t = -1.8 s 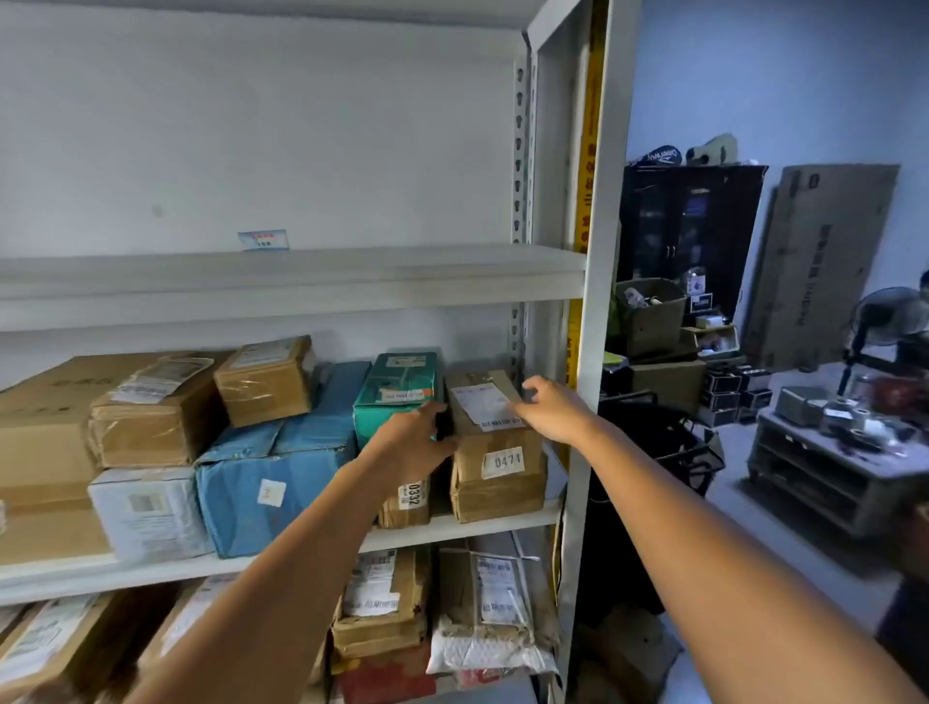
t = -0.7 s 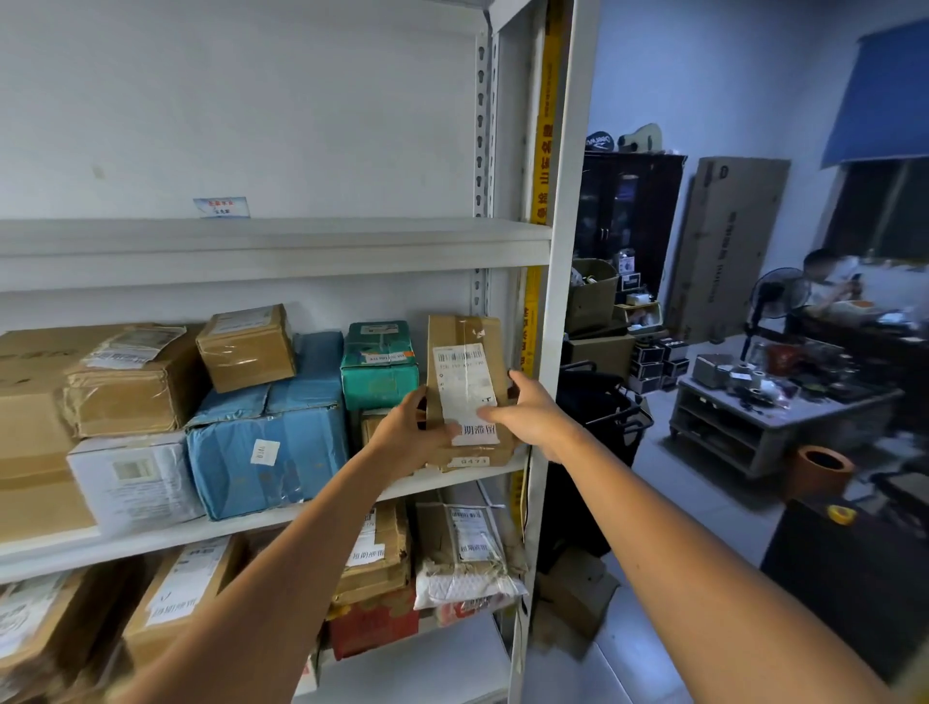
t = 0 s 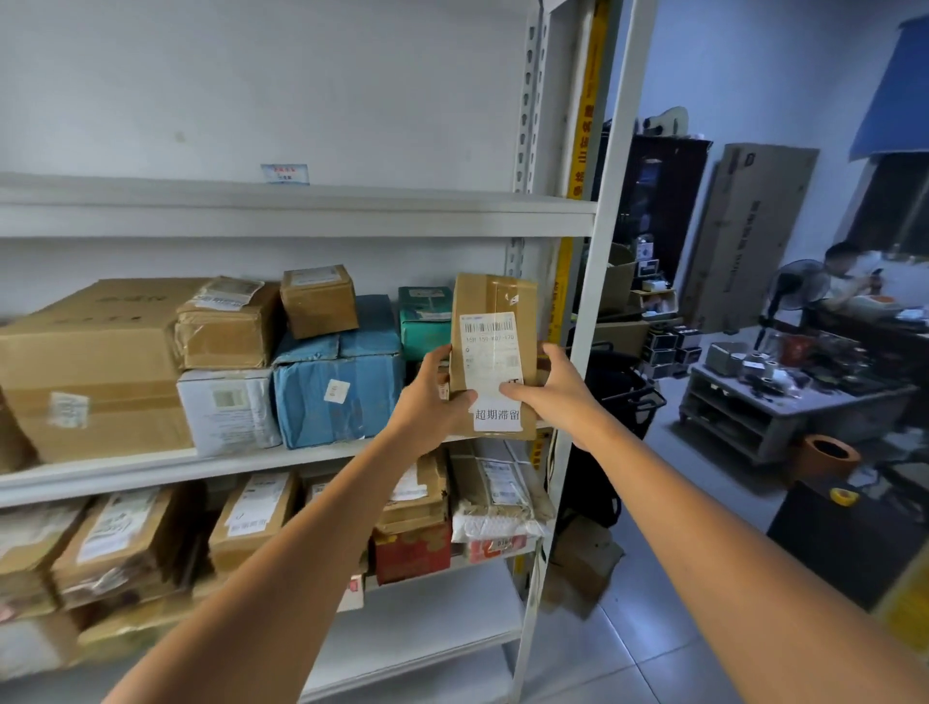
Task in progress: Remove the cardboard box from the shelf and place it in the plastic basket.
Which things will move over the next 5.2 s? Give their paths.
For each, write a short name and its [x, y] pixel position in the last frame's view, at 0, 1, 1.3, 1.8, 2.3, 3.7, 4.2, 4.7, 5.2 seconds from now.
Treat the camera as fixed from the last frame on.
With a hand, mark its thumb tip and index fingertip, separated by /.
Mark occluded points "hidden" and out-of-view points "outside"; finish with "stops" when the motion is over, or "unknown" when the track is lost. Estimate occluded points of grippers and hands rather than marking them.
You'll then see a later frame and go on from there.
narrow brown cardboard box: [493, 356] [95, 459] outside outside hidden hidden hidden hidden hidden
left hand: [471, 392]/[447, 345] [82, 527]/outside outside outside unknown
right hand: [500, 387]/[528, 348] [149, 496]/[159, 411] outside outside outside unknown

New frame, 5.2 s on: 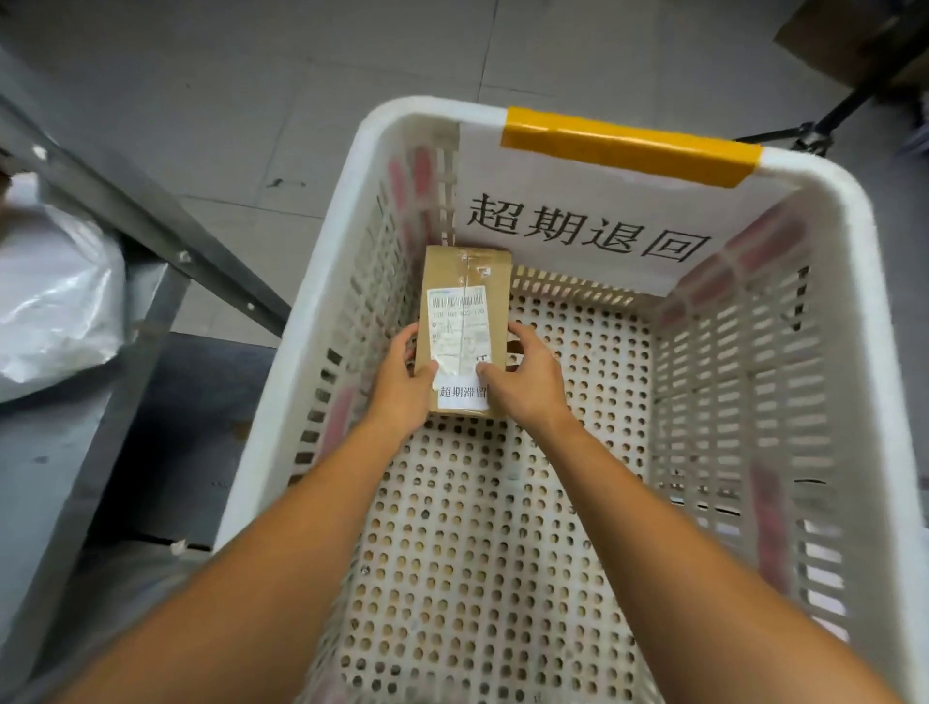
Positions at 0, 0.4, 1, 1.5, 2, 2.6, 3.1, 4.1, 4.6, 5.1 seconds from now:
narrow brown cardboard box: [463, 331] [466, 338] [463, 351] [463, 351] [463, 351] hidden hidden hidden hidden hidden
left hand: [430, 368]/[417, 325] [433, 367]/[421, 331] [453, 307]/[445, 273] unknown
right hand: [485, 366]/[503, 320] [480, 369]/[504, 332] [585, 286]/[598, 268] unknown

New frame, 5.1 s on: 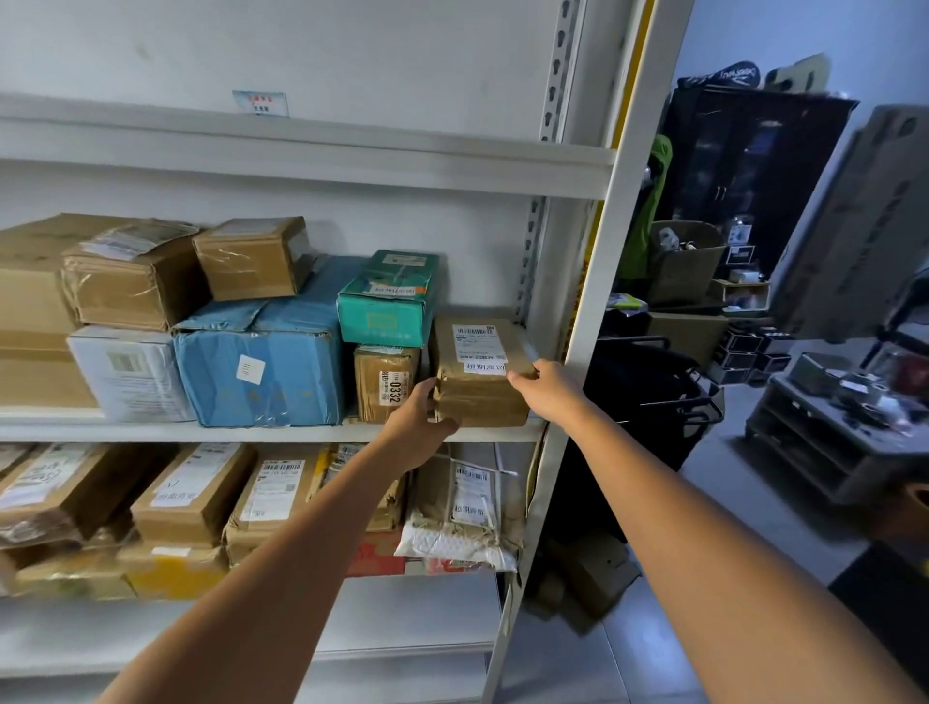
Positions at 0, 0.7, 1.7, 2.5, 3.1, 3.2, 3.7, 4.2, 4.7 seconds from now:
wide brown cardboard box: [482, 372] [479, 399] [472, 433] [315, 548] outside outside outside hidden hidden
left hand: [460, 421]/[432, 378] [451, 418]/[430, 410] [443, 463]/[418, 415] [280, 570]/[250, 513] outside outside unknown
right hand: [505, 370]/[522, 386] [507, 406]/[527, 404] [491, 461]/[523, 416] [352, 562]/[403, 492] outside outside outside unknown

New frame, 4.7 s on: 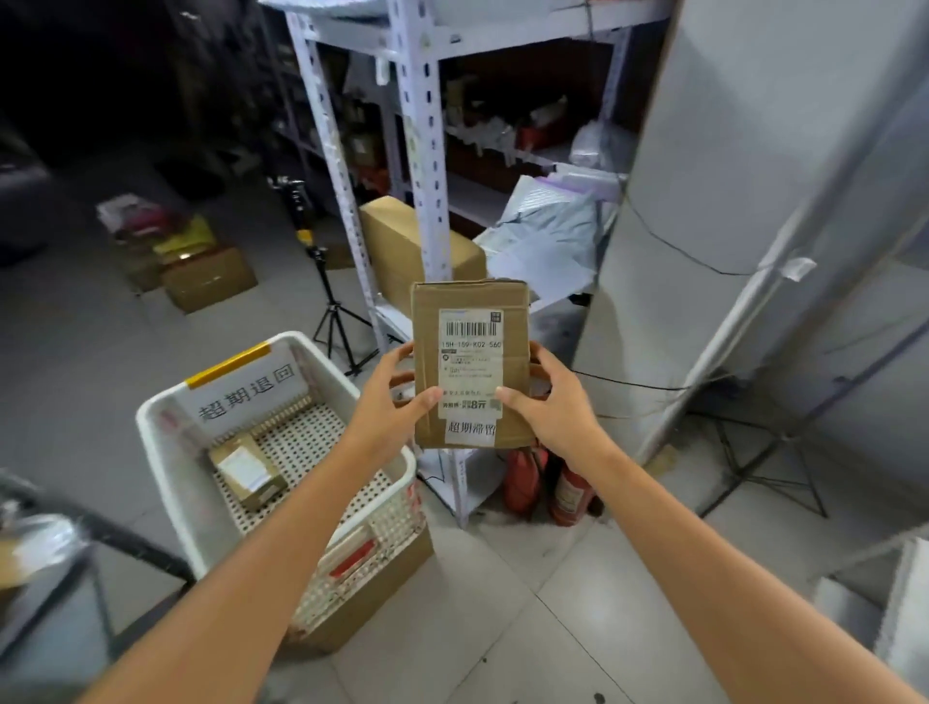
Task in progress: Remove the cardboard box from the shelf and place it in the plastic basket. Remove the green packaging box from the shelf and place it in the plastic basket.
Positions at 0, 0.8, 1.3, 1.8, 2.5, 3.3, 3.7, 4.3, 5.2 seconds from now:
wide brown cardboard box: [470, 364] [275, 373] [259, 392] [270, 418] [273, 439] [277, 443] [277, 443] [277, 443] hidden
left hand: [439, 383]/[416, 342] [248, 394]/[209, 366] [237, 409]/[211, 387] [254, 435]/[233, 424] [258, 452]/[240, 442] [216, 412]/[215, 408] [191, 367]/[191, 360] [274, 314]/[272, 304] [841, 295]/[852, 281]
right hand: [496, 389]/[512, 343] [296, 375]/[291, 342] [271, 388]/[271, 368] [280, 412]/[279, 397] [282, 431]/[286, 417] [262, 393]/[269, 382] [243, 353]/[252, 347] [325, 299]/[340, 288] outside

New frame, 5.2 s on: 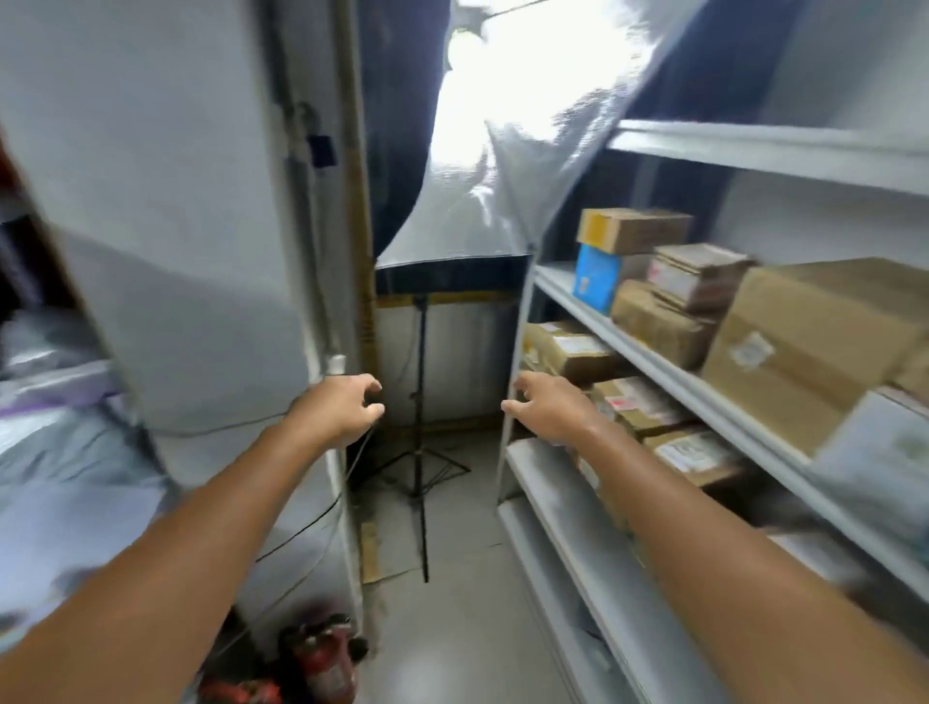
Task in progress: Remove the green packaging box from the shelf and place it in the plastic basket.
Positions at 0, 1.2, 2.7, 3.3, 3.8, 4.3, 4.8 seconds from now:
green packaging box: hidden outside outside outside outside [882, 649] [581, 445]
left hand: [382, 403]/[379, 386] outside outside outside outside [817, 633]/[824, 562] [554, 457]/[545, 413]
right hand: [504, 400]/[515, 385] outside unknown

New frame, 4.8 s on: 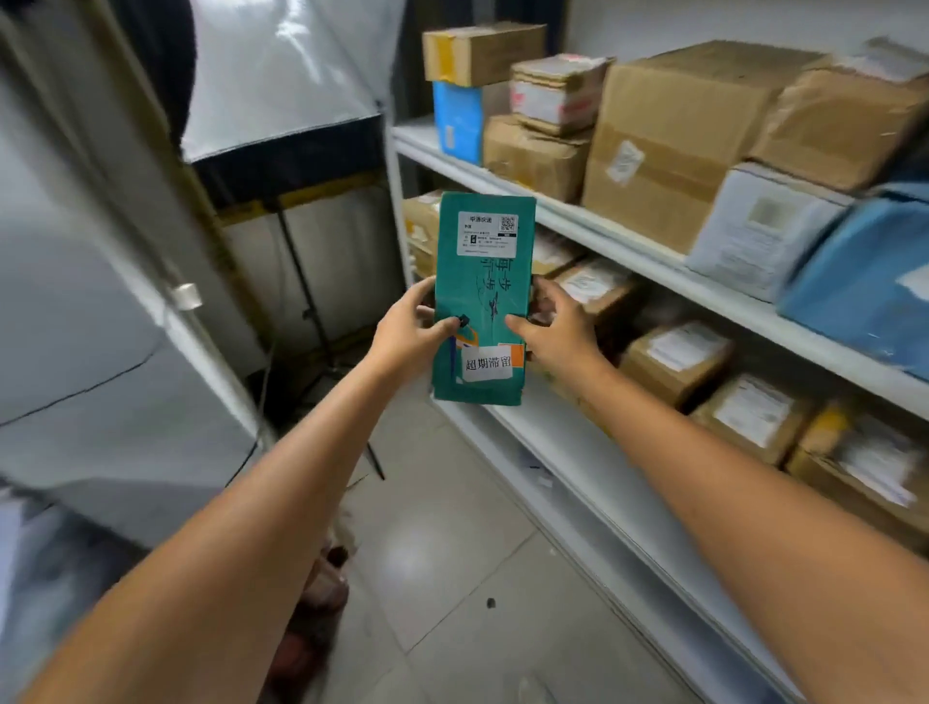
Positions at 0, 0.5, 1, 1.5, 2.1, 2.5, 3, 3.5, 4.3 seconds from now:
green packaging box: [483, 298] [283, 374] [115, 669] outside outside outside outside outside outside
left hand: [460, 318]/[440, 276] [267, 408]/[213, 383] outside outside outside outside outside outside outside
right hand: [513, 316]/[528, 277] [318, 377]/[307, 331] [178, 610]/[147, 543] outside outside outside outside outside outside

